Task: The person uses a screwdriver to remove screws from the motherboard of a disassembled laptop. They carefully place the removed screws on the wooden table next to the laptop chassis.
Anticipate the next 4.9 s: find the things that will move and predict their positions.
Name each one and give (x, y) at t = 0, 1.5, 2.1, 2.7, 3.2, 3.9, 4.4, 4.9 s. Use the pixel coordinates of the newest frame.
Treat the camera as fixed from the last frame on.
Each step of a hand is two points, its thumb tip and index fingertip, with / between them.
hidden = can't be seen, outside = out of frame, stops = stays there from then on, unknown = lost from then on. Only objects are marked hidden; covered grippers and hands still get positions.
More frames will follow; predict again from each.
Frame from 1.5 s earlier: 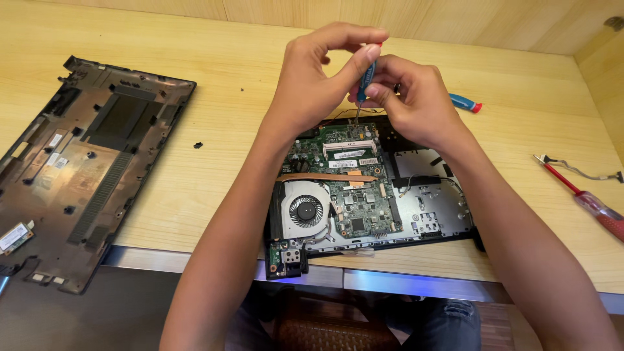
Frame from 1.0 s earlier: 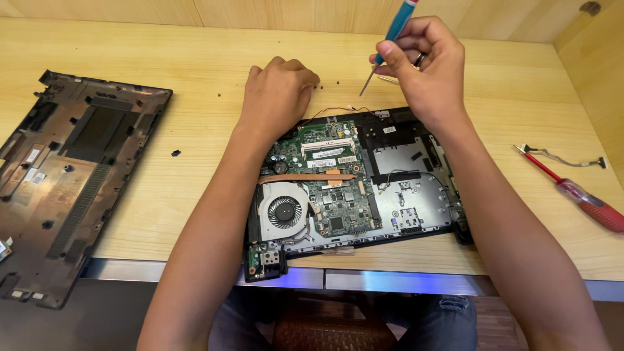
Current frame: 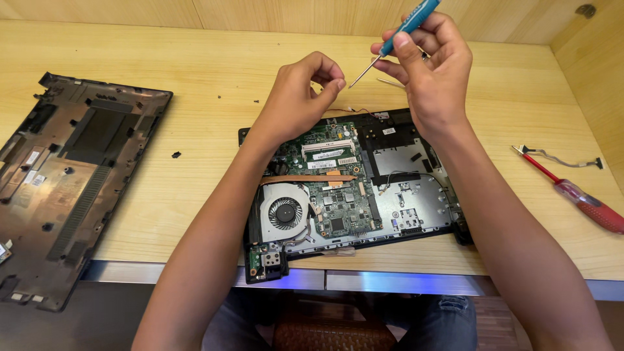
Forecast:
left hand: (341, 81)/(339, 83) (334, 55)/(313, 61) (338, 55)/(318, 62) (333, 52)/(318, 55) (338, 55)/(343, 51) (336, 58)/(341, 53) (332, 64)/(341, 66) (320, 66)/(329, 55)
right hand: (395, 33)/(406, 28) (398, 38)/(419, 26) (404, 31)/(425, 20) (403, 29)/(430, 27) (411, 26)/(434, 25) (401, 31)/(426, 28) stops

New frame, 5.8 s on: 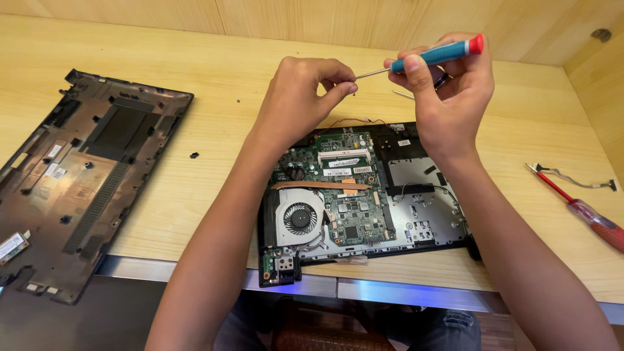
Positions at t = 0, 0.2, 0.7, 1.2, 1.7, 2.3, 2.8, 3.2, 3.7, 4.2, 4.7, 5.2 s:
teal precision screwdriver with red cap: (416, 61) (416, 61) (414, 62) (410, 64) (363, 84) (333, 92) (334, 90) (334, 92) (332, 93) (327, 94) stops
tiny black screw: (354, 79) (352, 79) (353, 80) (347, 85) (325, 125) (309, 137) stops
left hand: (355, 87)/(353, 87) (353, 85)/(351, 86) (355, 86)/(355, 84) (335, 94)/(336, 59) (302, 142)/(306, 97) (306, 141)/(306, 109) (306, 142)/(304, 110) (305, 143)/(305, 111) (306, 143)/(305, 112) (295, 104)/(311, 83) (326, 63)/(349, 50) (323, 64)/(346, 52)
right hand: (411, 55)/(435, 53) (412, 56)/(436, 53) (407, 59)/(434, 51) (407, 59)/(431, 53) (357, 83)/(365, 69) (329, 90)/(333, 78) (330, 90)/(334, 79) (330, 92)/(335, 81) (328, 94)/(333, 83) (316, 98)/(329, 88) (318, 100)/(325, 86) (315, 101)/(322, 76)

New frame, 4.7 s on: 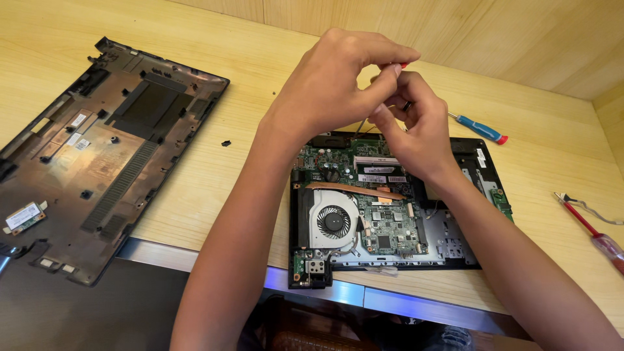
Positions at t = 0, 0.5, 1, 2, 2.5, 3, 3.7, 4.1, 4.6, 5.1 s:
left hand: (395, 68)/(419, 58) (393, 68)/(417, 59) (386, 70)/(413, 60) (383, 73)/(406, 61) (386, 71)/(405, 64) (387, 72)/(408, 64) (383, 71)/(406, 64) (384, 72)/(405, 64) (390, 75)/(409, 66) (384, 76)/(408, 68)
right hand: (370, 104)/(379, 91) (367, 105)/(376, 79) (373, 104)/(370, 93) (355, 107)/(370, 94) (360, 107)/(370, 94) (364, 103)/(371, 77) (357, 100)/(370, 91) (360, 107)/(365, 93) (359, 107)/(365, 89) (350, 106)/(363, 106)

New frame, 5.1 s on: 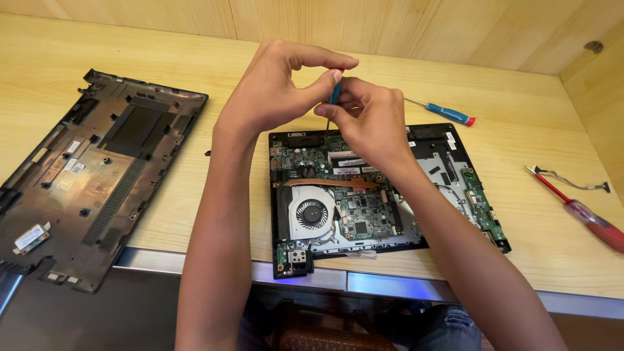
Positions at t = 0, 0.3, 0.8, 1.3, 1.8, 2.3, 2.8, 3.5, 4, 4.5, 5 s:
teal precision screwdriver with red cap: (333, 98) (331, 96) (347, 97) (337, 96) (391, 68) (468, 37) (450, 47) (419, 50) (412, 54) (414, 51) (446, 54)
tiny black screw: hidden hidden hidden hidden hidden hidden hidden (358, 41) (356, 42) (354, 49) (383, 85)
left hand: (334, 76)/(355, 66) (331, 72)/(352, 64) (355, 80)/(377, 66) (341, 74)/(360, 59) (286, 84)/(290, 81) (339, 102)/(340, 97) (363, 97)/(361, 96) (349, 43)/(358, 40) (351, 41)/(361, 46) (351, 43)/(355, 52) (351, 83)/(350, 96)
right hand: (315, 106)/(327, 105) (311, 107)/(322, 103) (331, 104)/(343, 96) (319, 104)/(327, 92) (374, 62)/(387, 63) (456, 23)/(465, 22) (439, 35)/(451, 33) (416, 48)/(429, 39) (405, 53)/(417, 45) (406, 50)/(421, 42) (451, 35)/(454, 45)

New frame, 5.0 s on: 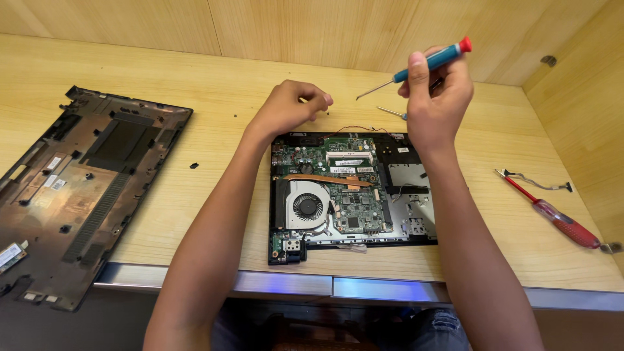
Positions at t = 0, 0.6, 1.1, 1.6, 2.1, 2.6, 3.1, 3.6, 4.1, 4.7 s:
teal precision screwdriver with red cap: (413, 70) (428, 125) (419, 169) (460, 205) (519, 211) (577, 230) (569, 229) (513, 233) (492, 227) (501, 228)
tiny black screw: (358, 98) (385, 164) (386, 203) (433, 280) (433, 280) (428, 246) (422, 214) (417, 182) (415, 180) (421, 179)
left hand: (330, 96)/(329, 109) (357, 151)/(356, 133) (360, 211)/(368, 134) (390, 226)/(400, 164) (402, 223)/(425, 176) (442, 288)/(435, 296) (443, 284)/(445, 285) (409, 182)/(410, 182) (416, 182)/(421, 183) (421, 180)/(426, 182)
right hand: (416, 54)/(420, 62) (426, 109)/(427, 121) (413, 159)/(417, 166) (459, 192)/(461, 196) (529, 200)/(531, 205) (608, 228)/(594, 227) (597, 224)/(581, 227) (531, 244)/(529, 232) (490, 230)/(499, 223) (504, 231)/(509, 224)

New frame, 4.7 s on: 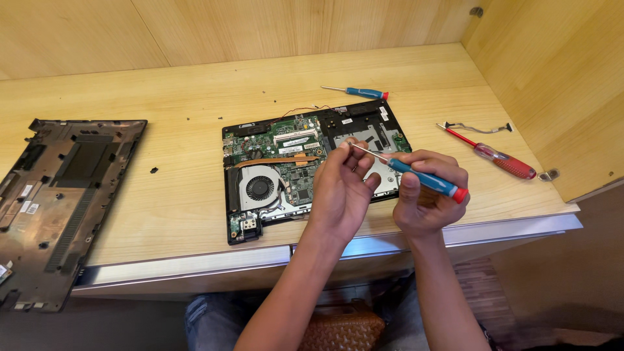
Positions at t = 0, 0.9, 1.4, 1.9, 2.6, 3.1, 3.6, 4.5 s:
teal precision screwdriver with red cap: (406, 170) (404, 167) (410, 165) (413, 166) (414, 165) (410, 159) (408, 158) (376, 172)
tiny black screw: (350, 143) (349, 144) (352, 140) (357, 142) (356, 144) (350, 150) (348, 150) (334, 193)
left hand: (348, 144)/(352, 145) (346, 141)/(356, 146) (347, 142)/(364, 144) (351, 147)/(363, 146) (351, 147)/(357, 140) (344, 150)/(353, 148) (323, 150)/(335, 138) (323, 190)/(325, 188)
right hand: (404, 171)/(414, 166) (405, 170)/(416, 164) (414, 167)/(425, 163) (418, 170)/(428, 164) (419, 168)/(426, 162) (414, 159)/(421, 153) (416, 159)/(421, 152) (370, 164)/(374, 167)

